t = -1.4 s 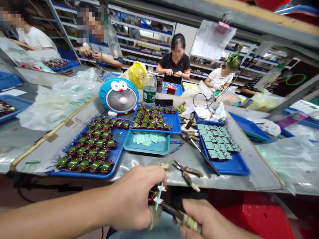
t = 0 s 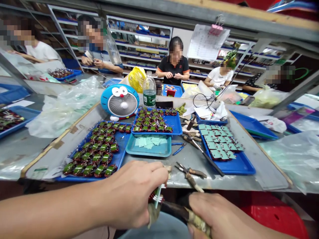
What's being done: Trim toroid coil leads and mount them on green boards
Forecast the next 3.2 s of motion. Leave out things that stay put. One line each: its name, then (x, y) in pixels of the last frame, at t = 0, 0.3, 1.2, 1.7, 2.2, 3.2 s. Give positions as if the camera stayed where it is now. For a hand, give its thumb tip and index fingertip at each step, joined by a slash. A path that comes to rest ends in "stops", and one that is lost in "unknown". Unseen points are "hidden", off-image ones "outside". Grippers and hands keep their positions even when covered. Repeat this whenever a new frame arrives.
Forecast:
copper toroid coil with green board: (157, 197) (159, 196) (143, 157) (140, 156) (151, 175) (154, 186)
pliers with cream taped handles: (193, 218) (200, 212) (197, 163) stops
long-nose pliers with brownish taped handles: (190, 175) (190, 175) (186, 171) (190, 171) (186, 185) (185, 197)
left hand: (147, 203)/(157, 196) (150, 204)/(158, 196) (153, 164)/(148, 154) (138, 161)/(148, 150) (157, 185)/(159, 172) (150, 189)/(157, 184)
right hand: (189, 227)/(191, 234) (205, 223)/(208, 237) (184, 177)/(189, 176) (188, 179)/(190, 179) (187, 203)/(182, 198) (195, 212)/(191, 216)

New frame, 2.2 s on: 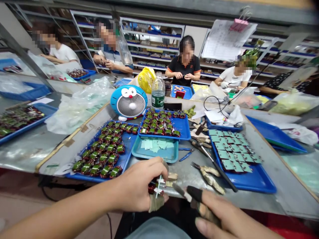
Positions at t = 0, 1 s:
copper toroid coil with green board: (157, 187) (159, 200)
long-nose pliers with brownish taped handles: (195, 202) (194, 217)
left hand: (163, 199)/(166, 185) (155, 202)/(163, 199)
right hand: (197, 227)/(191, 218) outside

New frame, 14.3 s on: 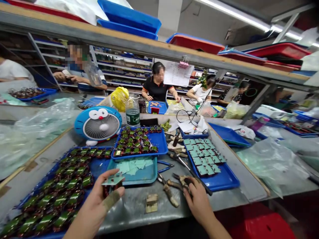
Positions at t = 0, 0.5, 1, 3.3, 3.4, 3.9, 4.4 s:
copper toroid coil with green board: (113, 183) (123, 195) (125, 203) (145, 231) outside outside outside
pliers with cream taped handles: (186, 181) (183, 183) (177, 207) outside outside outside hidden
left hand: (125, 185)/(116, 172) (136, 203)/(127, 186) (137, 213)/(132, 200) outside/(147, 232) outside outside outside
right hand: (186, 188)/(185, 188) (188, 191)/(185, 183) (180, 204)/(172, 201) outside outside outside outside

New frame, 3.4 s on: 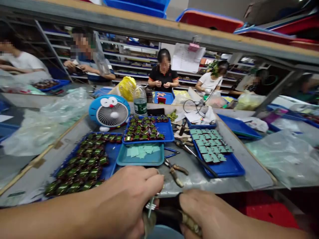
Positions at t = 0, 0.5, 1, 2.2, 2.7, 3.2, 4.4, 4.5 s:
copper toroid coil with green board: (151, 206) (133, 228) outside (112, 179) (112, 170) (132, 162) (146, 170) (139, 170)
pliers with cream taped handles: (185, 220) (172, 237) outside (189, 168) (192, 171) stops
long-nose pliers with brownish taped handles: (175, 171) (175, 171) (175, 171) (175, 171) (175, 171) (173, 173) (170, 176) (173, 182)
left hand: (135, 218)/(146, 209) outside/(133, 231) outside (125, 189)/(121, 173) (109, 184)/(122, 154) (140, 169)/(131, 146) (152, 175)/(148, 166) (151, 173)/(141, 161)
right hand: (184, 225)/(183, 221) (171, 234)/(171, 236) (178, 238)/outside (185, 168)/(190, 173) (187, 170)/(187, 170) (171, 177)/(173, 173) (168, 177)/(165, 171) (171, 184)/(167, 179)

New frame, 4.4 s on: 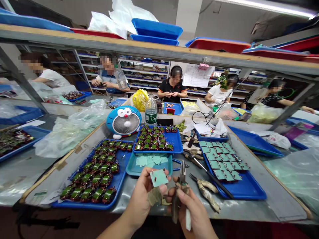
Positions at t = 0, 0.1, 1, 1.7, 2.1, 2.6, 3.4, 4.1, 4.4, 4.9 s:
copper toroid coil with green board: (159, 180) (152, 179) (157, 200) (163, 206) (165, 200) (163, 197) (163, 203) (160, 203) (157, 186) (154, 177)
long-nose pliers with brownish taped handles: (182, 189) (184, 197) (176, 203) (183, 209) (190, 204) (186, 205) (182, 207) (183, 211) (176, 188) (191, 200)
left hand: (165, 186)/(160, 176) (163, 183)/(153, 170) (167, 208)/(164, 197) (174, 217)/(170, 206) (175, 212)/(172, 201) (179, 209)/(172, 195) (174, 214)/(170, 203) (171, 208)/(170, 202) (168, 185)/(166, 184) (165, 183)/(160, 165)
right hand: (180, 190)/(177, 183) (182, 199)/(177, 192) (180, 222)/(182, 223) (199, 227)/(199, 231) (206, 220)/(201, 222) (199, 222)/(197, 226) (207, 224)/(202, 227) (205, 227)/(201, 230) (191, 198)/(189, 199) (189, 213)/(189, 207)

